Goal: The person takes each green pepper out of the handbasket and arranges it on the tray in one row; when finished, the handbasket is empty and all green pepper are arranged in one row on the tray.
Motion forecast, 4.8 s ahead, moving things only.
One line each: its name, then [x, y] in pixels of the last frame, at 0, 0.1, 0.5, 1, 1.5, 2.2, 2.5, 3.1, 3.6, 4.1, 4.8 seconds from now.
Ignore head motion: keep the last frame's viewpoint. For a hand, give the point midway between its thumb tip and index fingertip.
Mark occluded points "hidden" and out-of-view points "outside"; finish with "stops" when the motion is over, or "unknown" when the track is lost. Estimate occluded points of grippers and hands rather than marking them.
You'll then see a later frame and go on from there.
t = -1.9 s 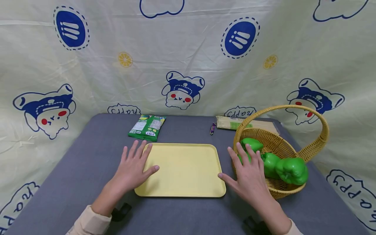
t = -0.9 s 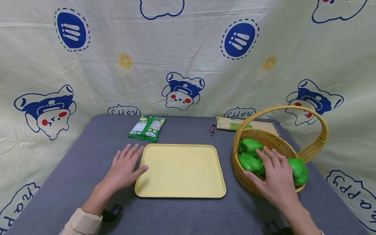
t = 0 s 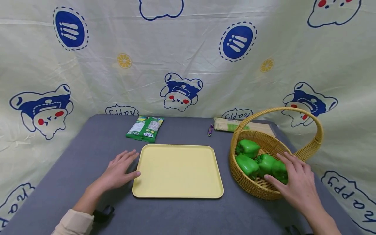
green bell pepper: [282, 171] [282, 171] [282, 171] [282, 171] [282, 171] [286, 173] [286, 172] [285, 172] [284, 168] [276, 167] [248, 165]
right hand: [276, 163] [277, 164] [281, 166] [287, 170] [289, 169] [289, 169] [288, 168] [288, 168] [289, 165] [282, 163] [255, 163]

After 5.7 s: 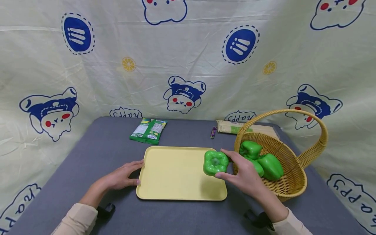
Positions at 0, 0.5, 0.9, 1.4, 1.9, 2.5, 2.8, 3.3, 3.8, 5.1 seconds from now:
green bell pepper: [216, 163] [199, 166] [187, 169] [183, 172] [183, 172] [178, 171] [173, 170] [160, 169] [153, 168] [148, 168]
right hand: [224, 162] [207, 164] [195, 165] [190, 168] [190, 168] [185, 167] [180, 166] [168, 165] [162, 164] [160, 164]

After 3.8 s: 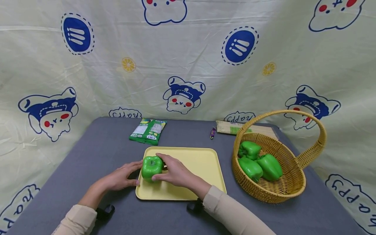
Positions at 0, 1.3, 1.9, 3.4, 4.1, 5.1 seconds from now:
right hand: [161, 164] [160, 164] [185, 157] [258, 158] [271, 156] [270, 156]

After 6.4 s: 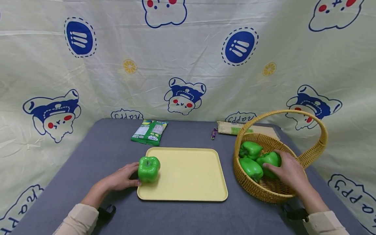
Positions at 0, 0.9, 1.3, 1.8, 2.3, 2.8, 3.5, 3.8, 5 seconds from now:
green bell pepper: [270, 163] [270, 158] [263, 158] [247, 160] [230, 162] [215, 161] [193, 163] [186, 166] [172, 168]
right hand: [274, 156] [276, 151] [271, 151] [256, 157] [239, 160] [223, 159] [203, 161] [196, 163] [183, 166]

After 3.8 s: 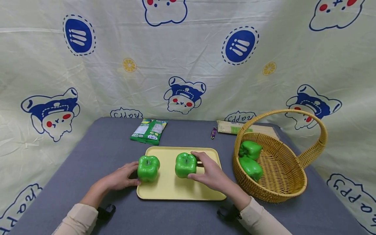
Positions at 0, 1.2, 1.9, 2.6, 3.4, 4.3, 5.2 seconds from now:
green bell pepper: [186, 165] [172, 167] stops
right hand: [196, 163] [183, 166] [181, 165] [185, 163] [212, 156] [241, 159] [250, 161]

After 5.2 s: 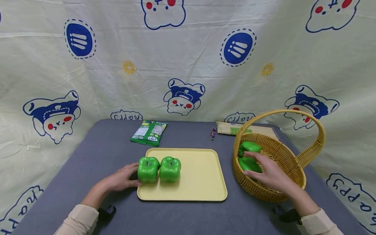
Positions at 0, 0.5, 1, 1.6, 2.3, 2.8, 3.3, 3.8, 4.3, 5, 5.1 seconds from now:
green bell pepper: [250, 166] [250, 166] [251, 167] [252, 167] [252, 167] [253, 167] [254, 166] [256, 164] [254, 161] [244, 158] [241, 158]
right hand: [249, 161] [248, 163] [250, 164] [255, 165] [254, 165] [255, 165] [257, 164] [260, 160] [259, 157] [249, 155] [247, 155]

